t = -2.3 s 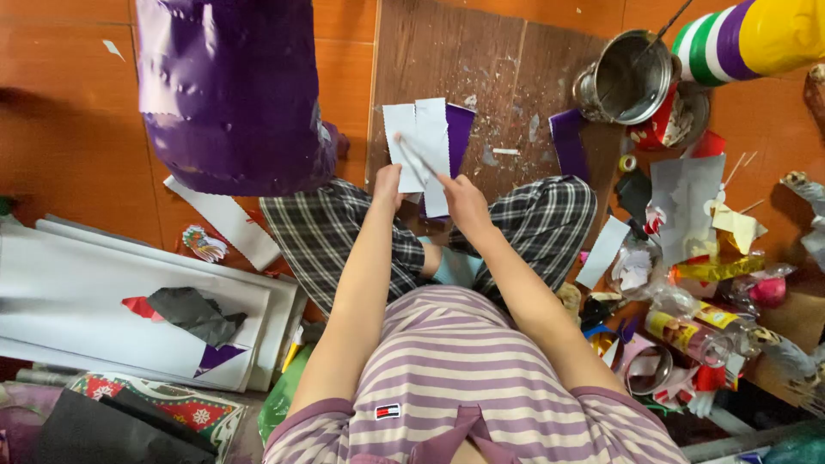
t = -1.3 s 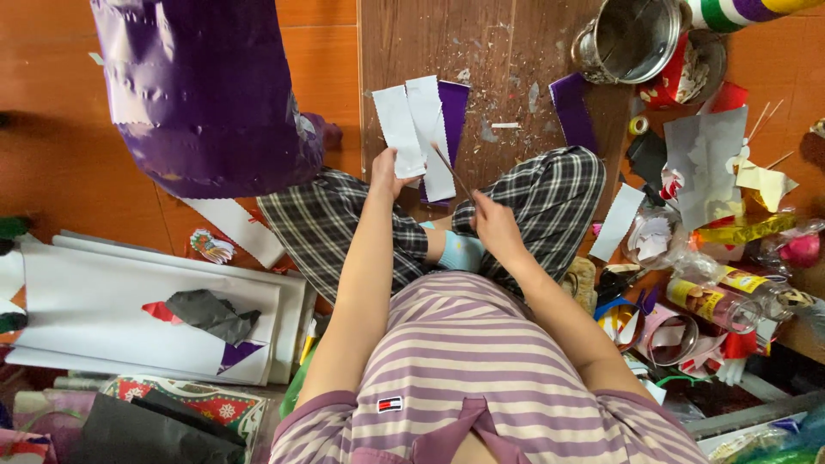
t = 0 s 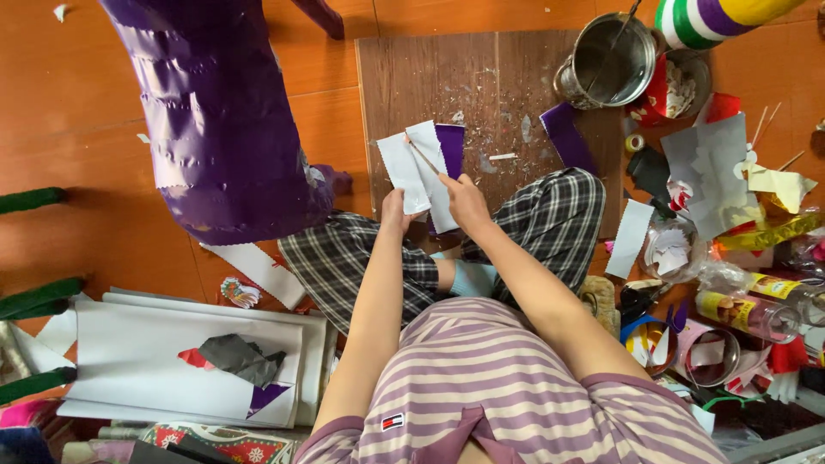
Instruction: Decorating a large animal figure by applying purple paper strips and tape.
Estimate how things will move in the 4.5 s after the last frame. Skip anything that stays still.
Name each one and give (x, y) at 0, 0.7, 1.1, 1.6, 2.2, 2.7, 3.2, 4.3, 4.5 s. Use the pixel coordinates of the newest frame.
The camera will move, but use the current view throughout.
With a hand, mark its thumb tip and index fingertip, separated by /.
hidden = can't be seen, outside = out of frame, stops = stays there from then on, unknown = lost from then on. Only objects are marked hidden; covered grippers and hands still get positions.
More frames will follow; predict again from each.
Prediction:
thin glue spreading stick: (425, 157) (537, 104) (606, 71) stops
purple paper strip with white back: (402, 171) (405, 167) (418, 167) (473, 165) (281, 61) outside outside outside outside
left hand: (405, 186)/(402, 187) (411, 179)/(408, 177) (408, 163)/(417, 158) (458, 186)/(445, 149) (172, 123)/(173, 115) outside outside unknown
right hand: (451, 190)/(439, 177) (568, 125)/(570, 106) (576, 123)/(581, 96) (486, 179)/(485, 178) (383, 19)/(372, 20) outside outside outside outside

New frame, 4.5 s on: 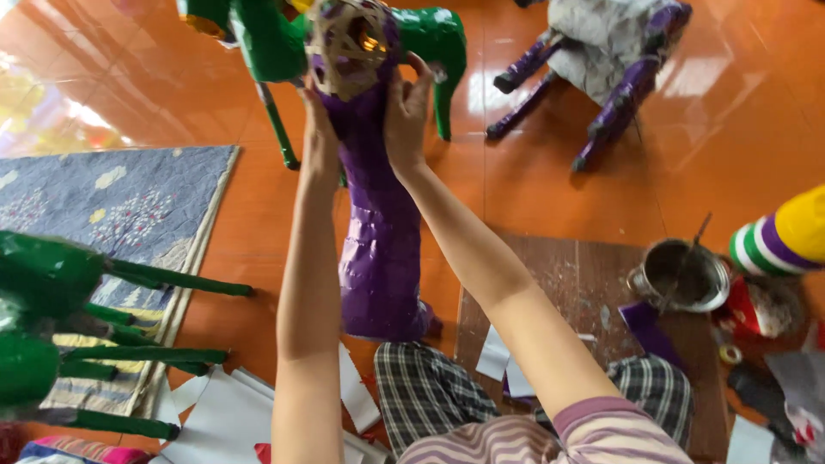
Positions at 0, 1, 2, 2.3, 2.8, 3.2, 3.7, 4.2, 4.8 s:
thin glue spreading stick: (670, 291) (670, 291) (670, 291) (670, 291) (670, 291) (670, 291) (670, 291) (670, 291) (678, 262)
purple paper strip with white back: (492, 354) (492, 354) (502, 321) (510, 308) (584, 294) (624, 306) stops
purple paper strip with white back: (518, 379) (518, 379) (518, 379) (518, 379) (518, 379) (518, 379) (529, 310) (519, 299) (512, 304)
left hand: (303, 87)/(319, 51) (486, 333)/(484, 326) (486, 330)/(481, 328) (480, 323)/(480, 324) (514, 336)/(510, 329) (510, 336)/(506, 329) (511, 335)/(510, 331) (515, 324)/(515, 324) (511, 342)/(503, 319)
right hand: (397, 73)/(404, 55) (526, 351)/(527, 345) (506, 331)/(505, 326) (518, 319)/(519, 315) (609, 307)/(610, 288) (532, 349)/(538, 337) (537, 344)/(535, 336) (508, 346)/(512, 327) (665, 285)/(674, 272)

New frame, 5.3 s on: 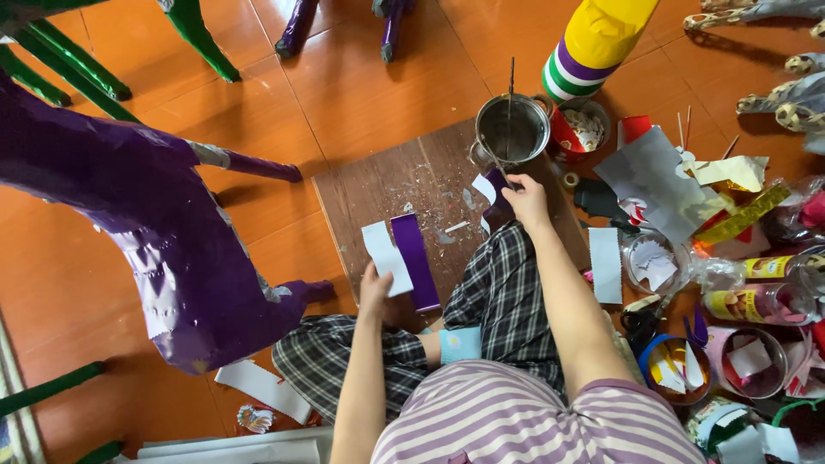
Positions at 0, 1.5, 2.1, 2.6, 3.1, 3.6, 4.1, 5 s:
thin glue spreading stick: (496, 165) (396, 287) (404, 286) (367, 242) (378, 237) (506, 149) (508, 164) (508, 164)
purple paper strip with white back: (385, 258) (298, 275) (290, 269) (310, 277) (309, 279) (344, 280) outside outside
left hand: (393, 272)/(380, 254) (395, 284)/(397, 284) (389, 284)/(391, 285) (392, 290)/(393, 290) (390, 304)/(386, 289) (385, 296)/(385, 291) (347, 247)/(348, 240) outside
right hand: (503, 190)/(507, 178) (435, 300)/(426, 290) (448, 308)/(431, 291) (391, 262)/(378, 251) (410, 262)/(394, 249) (517, 183)/(515, 167) (377, 246)/(359, 219) outside

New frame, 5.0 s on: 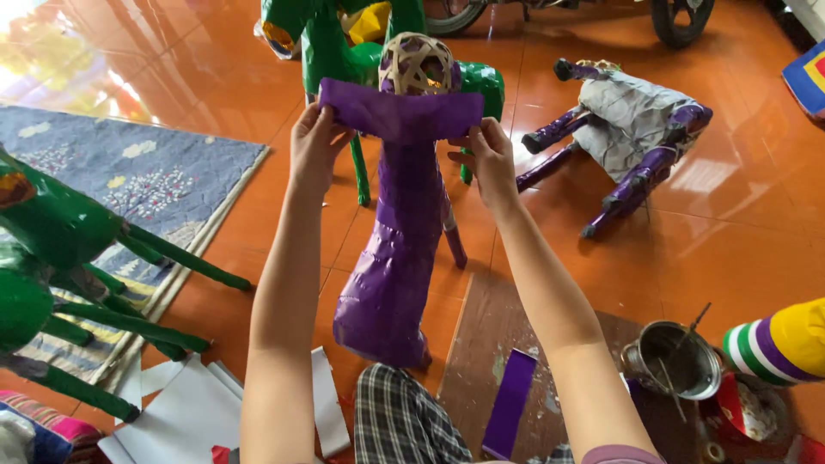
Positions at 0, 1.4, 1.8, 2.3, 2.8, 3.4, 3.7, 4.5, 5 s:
large purple paper animal figure: (402, 219) (402, 219) (402, 219) (402, 219) (402, 219) (402, 219) (408, 221) (490, 219) (537, 220)
left hand: (329, 106)/(335, 109) (372, 88)/(377, 92) (365, 111)/(372, 97) (351, 75)/(401, 88) (354, 91)/(404, 97) (289, 187)/(313, 183) (323, 375)/(337, 379) (420, 339)/(418, 319) (527, 367)/(516, 338)
right hand: (473, 127)/(463, 129) (442, 110)/(432, 103) (460, 117)/(450, 115) (456, 79)/(454, 75) (449, 135)/(454, 118) (455, 207)/(454, 182) (440, 242)/(433, 207) (524, 278)/(541, 264) (573, 333)/(576, 324)

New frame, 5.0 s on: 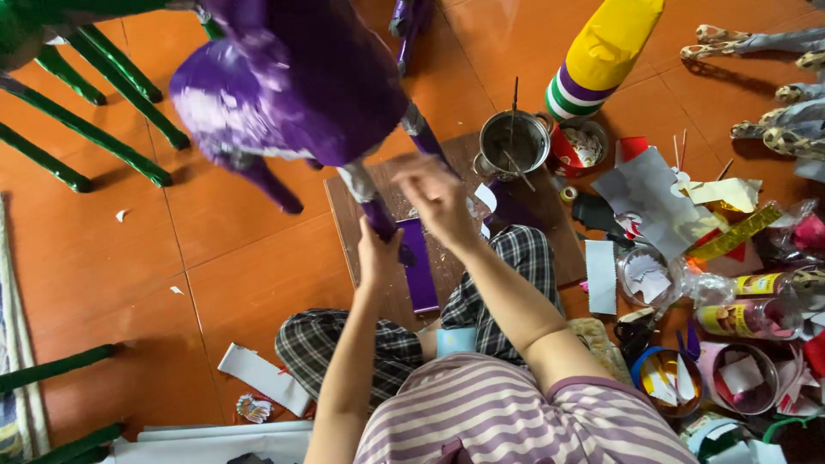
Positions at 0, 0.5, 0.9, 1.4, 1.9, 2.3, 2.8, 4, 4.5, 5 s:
large purple paper animal figure: (309, 90) (380, 113) (375, 123) (368, 117) (340, 66) stops
thin glue spreading stick: (517, 169) (517, 169) (517, 169) (517, 169) (517, 169) (517, 169) (517, 169) (493, 182) (498, 174) (382, 242)
purple paper strip with white back: hidden hidden hidden hidden hidden hidden (431, 258) (410, 263) (395, 261) (397, 263)
left hand: (400, 232)/(376, 216) (378, 234)/(360, 207) (364, 224)/(353, 203) (358, 221)/(347, 199) (407, 285)/(402, 278) (404, 297)/(411, 282) (420, 288)/(413, 278) (401, 284)/(400, 280) (400, 283)/(395, 280) (406, 287)/(400, 286)
right hand: (399, 185)/(396, 176) (436, 188)/(438, 157) (430, 187)/(431, 159) (420, 184)/(427, 152) (434, 272)/(430, 267) (412, 297)/(420, 285) (452, 217)/(446, 196) (493, 205)/(496, 199) (519, 199)/(506, 196) (421, 262)/(407, 251)

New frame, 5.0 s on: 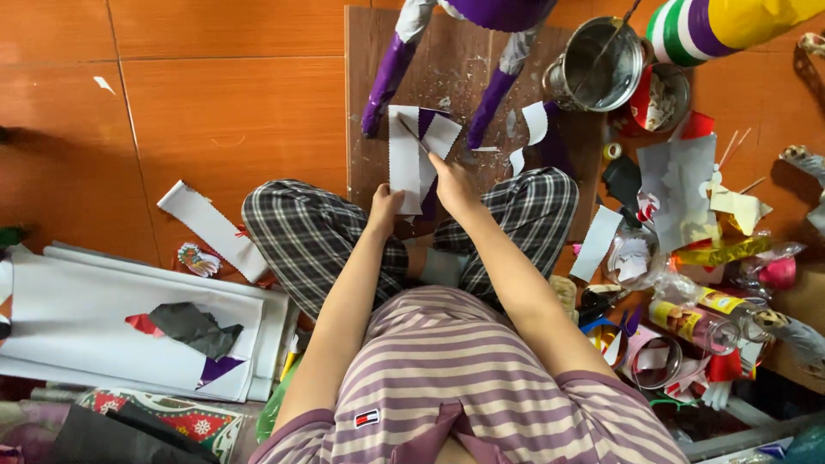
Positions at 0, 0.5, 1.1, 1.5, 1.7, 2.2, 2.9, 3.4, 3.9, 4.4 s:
thin glue spreading stick: (416, 139) (411, 224) (428, 164) (424, 134) (437, 151) (516, 174) outside outside outside hidden
purple paper strip with white back: (404, 159) (400, 154) (400, 156) (402, 160) (402, 161) (407, 150) (486, 152) (480, 169) hidden outside
left hand: (405, 190)/(397, 185) (409, 200)/(400, 195) (399, 182)/(394, 188) (404, 186)/(398, 190) (399, 202)/(400, 188) (402, 199)/(413, 183) (482, 143)/(472, 146) (484, 178)/(474, 158) unknown
right hand: (441, 173)/(429, 154) (444, 260)/(432, 245) (451, 204)/(444, 175) (431, 178)/(423, 156) (437, 181)/(428, 158) (496, 194)/(491, 179) (495, 139)/(493, 135) (515, 145)/(505, 149) unknown

